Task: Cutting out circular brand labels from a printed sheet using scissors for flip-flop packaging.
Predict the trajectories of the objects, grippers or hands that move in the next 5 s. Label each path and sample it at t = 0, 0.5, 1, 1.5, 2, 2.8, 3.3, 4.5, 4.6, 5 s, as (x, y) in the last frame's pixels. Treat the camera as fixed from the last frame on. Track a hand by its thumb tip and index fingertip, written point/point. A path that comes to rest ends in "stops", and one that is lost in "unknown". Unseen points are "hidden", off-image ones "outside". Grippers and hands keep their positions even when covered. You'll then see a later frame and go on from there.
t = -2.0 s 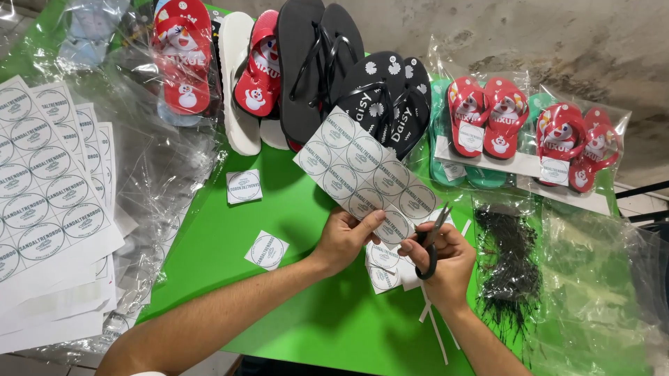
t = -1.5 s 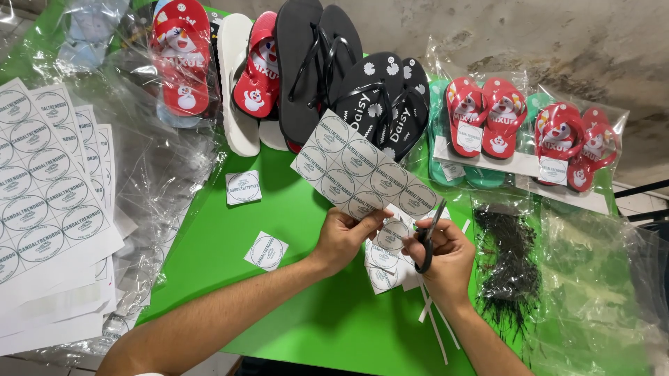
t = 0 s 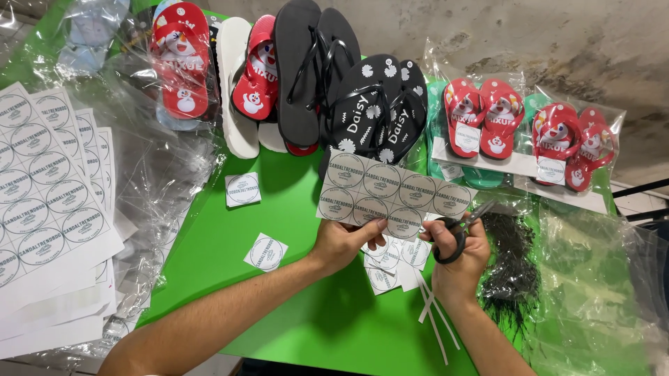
black-handled scissors: (456, 230) (452, 233) (420, 248) (393, 264) (396, 258) stops
strip of printed circular labels: (389, 195) (402, 201) (386, 186) (378, 180) (381, 185) stops
left hand: (384, 224)/(381, 236) (384, 230)/(379, 247) (379, 216)/(378, 218) (376, 212)/(375, 228) (382, 217)/(376, 230) (380, 218)/(379, 235) (382, 217)/(377, 238) (383, 217)/(378, 232) stops
right hand: (435, 223)/(451, 219) (431, 229)/(447, 225) (398, 249)/(417, 227) (375, 274)/(384, 259) (376, 264)/(384, 254) stops

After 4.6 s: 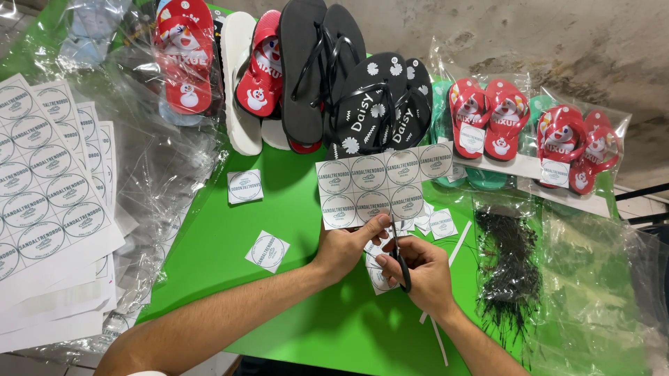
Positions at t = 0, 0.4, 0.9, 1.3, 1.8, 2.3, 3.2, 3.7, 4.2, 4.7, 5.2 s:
strip of printed circular labels: (383, 186) (381, 187) (381, 188) (381, 187) (386, 187) (389, 190) (387, 191) (389, 192) (387, 193) (390, 193) (393, 195)

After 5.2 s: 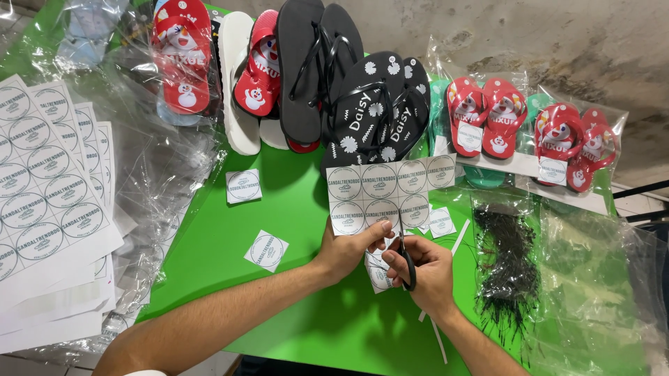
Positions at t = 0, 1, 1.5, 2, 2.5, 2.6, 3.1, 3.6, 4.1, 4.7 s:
strip of printed circular labels: (391, 193) (397, 198) (399, 200) (398, 199) (400, 201) stops

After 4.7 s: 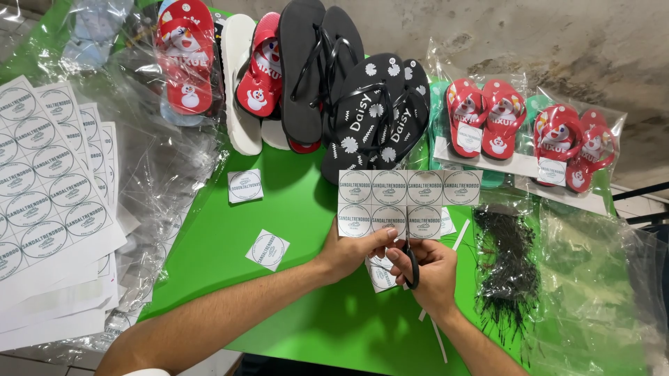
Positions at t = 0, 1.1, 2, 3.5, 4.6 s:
black-handled scissors: (410, 251) (389, 271) (403, 262) (401, 253) (402, 253)
strip of printed circular labels: (403, 202) (376, 188) (369, 181) (374, 185) (373, 186)
left hand: (395, 231)/(390, 231) (360, 213)/(354, 228) (369, 205)/(356, 182) (379, 213)/(364, 195) (379, 210)/(365, 193)
right hand: (390, 252)/(393, 248) (369, 284)/(375, 267) (382, 273)/(388, 264) (385, 259)/(385, 256) (384, 258)/(386, 258)

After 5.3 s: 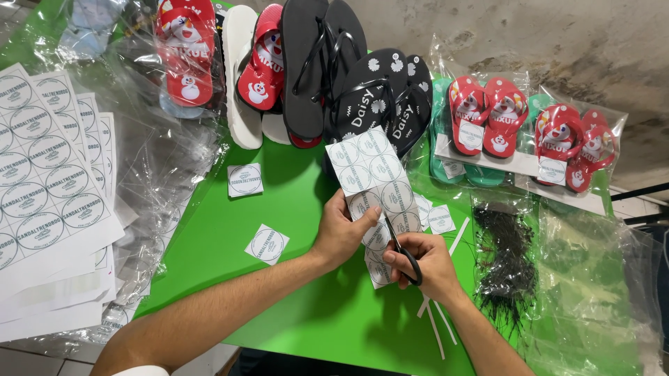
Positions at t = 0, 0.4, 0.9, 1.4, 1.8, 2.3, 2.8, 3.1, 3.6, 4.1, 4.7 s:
left hand: (381, 204)/(370, 198) (381, 204)/(371, 199) (382, 206)/(371, 201) (380, 208)/(371, 205) (383, 207)/(372, 204) (383, 208)/(373, 205) (383, 211)/(373, 208) (384, 210)/(374, 206) (383, 211)/(375, 207) (385, 212)/(376, 208) (384, 215)/(378, 211)

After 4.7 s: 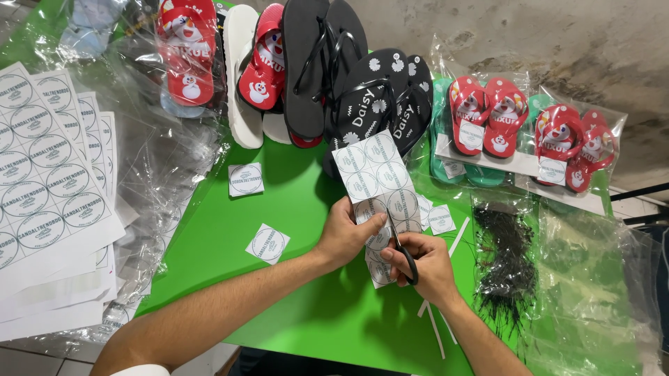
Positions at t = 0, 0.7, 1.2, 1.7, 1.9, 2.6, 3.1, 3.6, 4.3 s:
left hand: (385, 215)/(379, 211) (383, 207)/(375, 209) (382, 210)/(372, 224) (387, 210)/(379, 224) stops

